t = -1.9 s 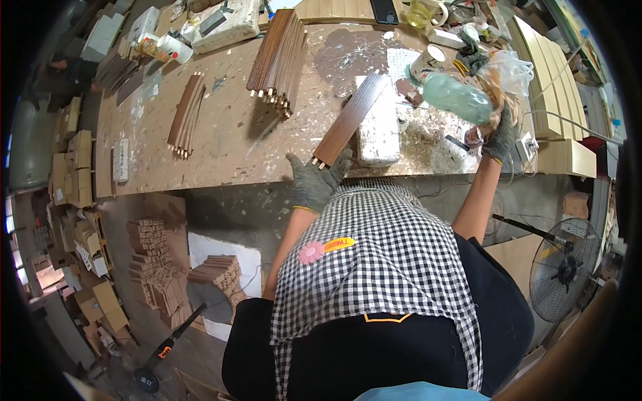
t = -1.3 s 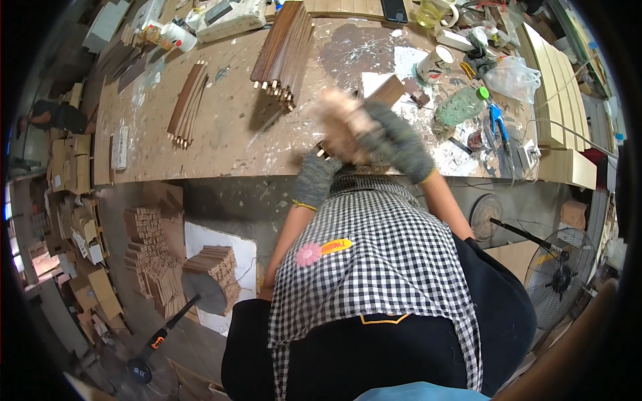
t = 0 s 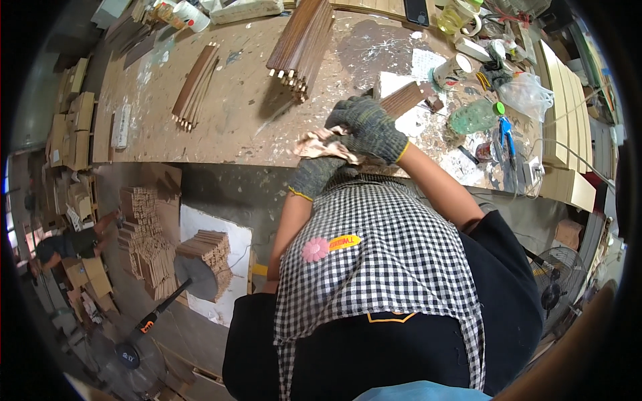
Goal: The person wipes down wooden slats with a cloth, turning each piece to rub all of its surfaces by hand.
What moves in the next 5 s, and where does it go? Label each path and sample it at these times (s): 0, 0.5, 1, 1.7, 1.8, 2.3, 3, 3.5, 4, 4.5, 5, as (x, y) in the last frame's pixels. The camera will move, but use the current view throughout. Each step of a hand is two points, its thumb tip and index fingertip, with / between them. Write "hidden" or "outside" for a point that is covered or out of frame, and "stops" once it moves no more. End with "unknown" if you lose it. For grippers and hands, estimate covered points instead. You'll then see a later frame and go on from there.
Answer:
brown wooden slat: (379, 113) (358, 116) (376, 123) (379, 117) (373, 125) (377, 112) (391, 113) (394, 122) (389, 135) (388, 127) (379, 149)
stained beige cloth: (324, 144) (328, 144) (436, 66) (414, 44) (380, 67) (413, 120) (507, 89) (524, 109) (472, 174) (503, 106) (396, 99)
green plastic bottle: (475, 117) (475, 117) (475, 117) (475, 117) (475, 117) (475, 117) (475, 119) (486, 115) (484, 150) (481, 122) (483, 115)
left hand: (353, 161)/(343, 145) (338, 167)/(334, 156) (350, 172)/(352, 142) (350, 159)/(350, 140) (330, 145)/(345, 141) (315, 134)/(347, 139) (361, 150)/(357, 135) (391, 94)/(403, 82) (355, 128)/(358, 105) (375, 168)/(354, 142) (392, 174)/(380, 130)
right hand: (332, 141)/(331, 126) (341, 123)/(338, 109) (445, 70)/(461, 62) (407, 49)/(414, 47) (386, 85)/(391, 72) (432, 147)/(430, 131) (495, 108)/(504, 104) (520, 121)/(528, 127) (505, 155)/(496, 141) (493, 112)/(506, 108) (397, 128)/(408, 107)

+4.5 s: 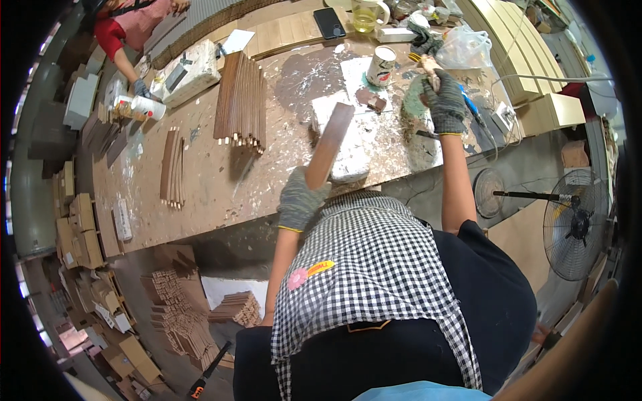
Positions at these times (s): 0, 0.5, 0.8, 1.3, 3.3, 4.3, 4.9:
brown wooden slat: (329, 146) (330, 169) (336, 128) (330, 165) (317, 132) (316, 131) (316, 149)
stained beige cloth: (430, 70) (322, 117) (318, 141) (314, 120) (302, 159) (380, 121) (380, 121)
small brown sanding block: (376, 103) (376, 103) (376, 103) (376, 103) (376, 103) (363, 106) (339, 106)
left hand: (331, 188)/(307, 173) (351, 186)/(324, 152) (348, 187)/(318, 157) (347, 184)/(316, 157) (311, 161)/(315, 152) (304, 169)/(304, 158) (293, 184)/(293, 178)
right hand: (423, 82)/(435, 70) (336, 144)/(337, 121) (330, 172)/(323, 151) (329, 148)/(325, 129) (336, 178)/(318, 162) (372, 109)/(371, 102) (348, 103)/(346, 90)

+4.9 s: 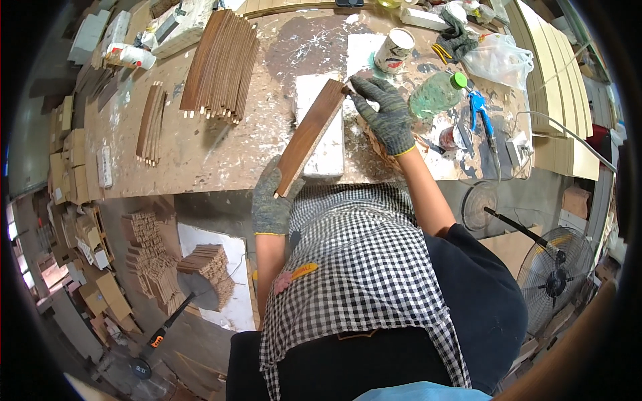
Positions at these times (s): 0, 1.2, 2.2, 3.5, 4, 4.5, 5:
brown wooden slat: (309, 133) (304, 131) (301, 136) (302, 135) (307, 128) (312, 117) (314, 116)
small brown sanding block: (348, 88) (391, 80) (378, 105) (350, 95) (390, 88) (344, 161) (335, 177)
left hand: (275, 170)/(278, 160) (267, 162)/(264, 151) (344, 125)/(337, 104) (344, 127)/(341, 106) (296, 138)/(283, 128) (304, 122)/(312, 122) (311, 117)/(303, 123)
right hand: (358, 93)/(360, 76) (395, 86)/(389, 78) (373, 112)/(377, 102) (362, 90)/(344, 82) (394, 97)/(390, 85) (354, 176)/(349, 153) (349, 187)/(338, 169)

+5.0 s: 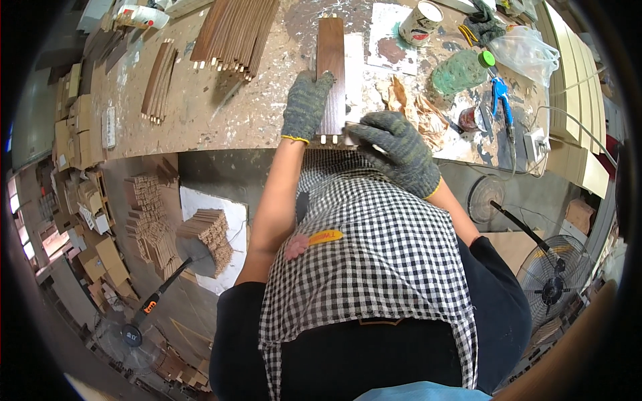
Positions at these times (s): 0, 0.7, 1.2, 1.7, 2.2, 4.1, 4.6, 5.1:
brown wooden slat: (332, 76) (328, 76) (330, 79) (325, 76) (328, 67) (328, 86) (327, 89) (330, 110)
stained beige cloth: (416, 113) (416, 113) (410, 101) (313, 100) (397, 90) (521, 101) (500, 63) (322, 52)
green plastic bottle: (461, 73) (461, 73) (461, 73) (461, 73) (461, 73) (510, 53) (468, 64) (477, 71)
small brown sanding block: (351, 135) (385, 76) (408, 55) stops
left hand: (329, 77)/(320, 83) (330, 76)/(326, 83) (322, 92)/(310, 82) (311, 95)/(307, 90) (336, 108)/(313, 92) (336, 134)/(304, 106) (338, 139)/(303, 109) (347, 137)/(310, 104)
right hand: (364, 150)/(354, 128) (387, 86)/(391, 73) (400, 132)/(397, 114) (338, 135)/(324, 107) (423, 109)/(415, 92) (501, 74)/(510, 64) (502, 57)/(514, 56) (337, 84)/(344, 59)

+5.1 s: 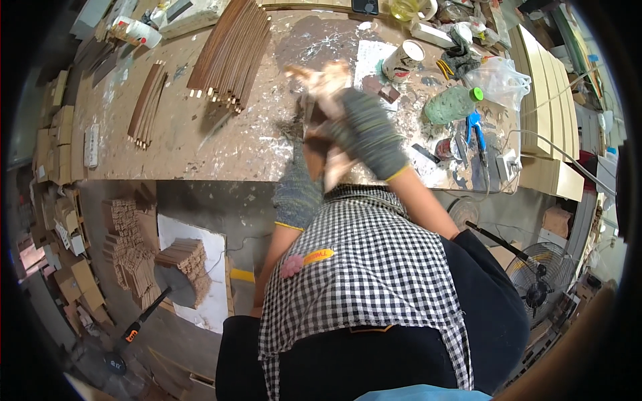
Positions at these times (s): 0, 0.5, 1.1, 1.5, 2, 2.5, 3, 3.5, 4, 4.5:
brown wooden slat: (316, 145) (330, 107) (321, 153) (316, 134) (316, 136) (311, 124) (327, 104) (314, 139) (312, 123) (313, 121)
stained beige cloth: (327, 100) (317, 109) (333, 85) (334, 88) (352, 82) (281, 180) (308, 163) (315, 89) (299, 142) (294, 158)
left hand: (331, 171)/(297, 140) (334, 175)/(297, 145) (334, 171)/(299, 144) (336, 172)/(301, 143) (316, 170)/(296, 151) (297, 171)/(299, 157) (291, 182)/(301, 175) (265, 156)/(314, 160) (270, 141)/(302, 130) (263, 153)/(298, 144)
right hand: (325, 123)/(333, 99) (316, 139)/(315, 108) (325, 108)/(328, 85) (327, 111)/(334, 91) (361, 61)/(360, 54) (309, 209)/(290, 201) (306, 171)/(292, 154) (317, 118)/(310, 99) (318, 138)/(305, 124) (293, 154)/(288, 147)

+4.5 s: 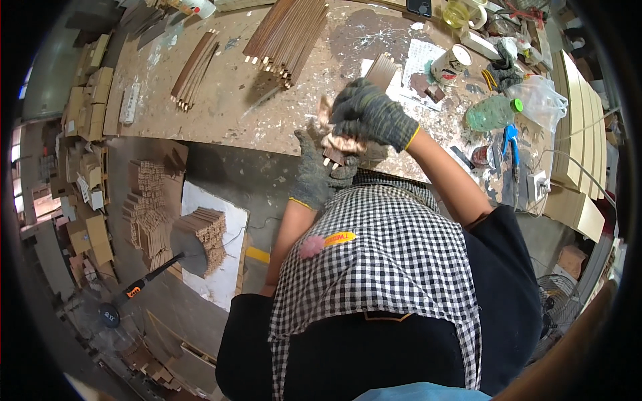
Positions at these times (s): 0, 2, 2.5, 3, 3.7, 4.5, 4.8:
brown wooden slat: (361, 105) (403, 124) (277, 5) (282, 5) (289, 11) (280, 14) (280, 14)
stained beige cloth: (339, 134) (420, 121) (370, 106) (358, 110) (358, 112) (361, 112) (363, 115)
left hand: (307, 127)/(343, 126) (369, 162)/(358, 116) (280, 40)/(251, 25) (293, 43)/(258, 15) (314, 4)/outside (193, 93)/(173, 84) (189, 93)/(174, 91)
right hand: (339, 130)/(335, 123) (441, 120)/(435, 101) (384, 115)/(404, 94) (369, 133)/(368, 111) (368, 131)/(371, 111) (375, 139)/(383, 111) (377, 145)/(382, 114)

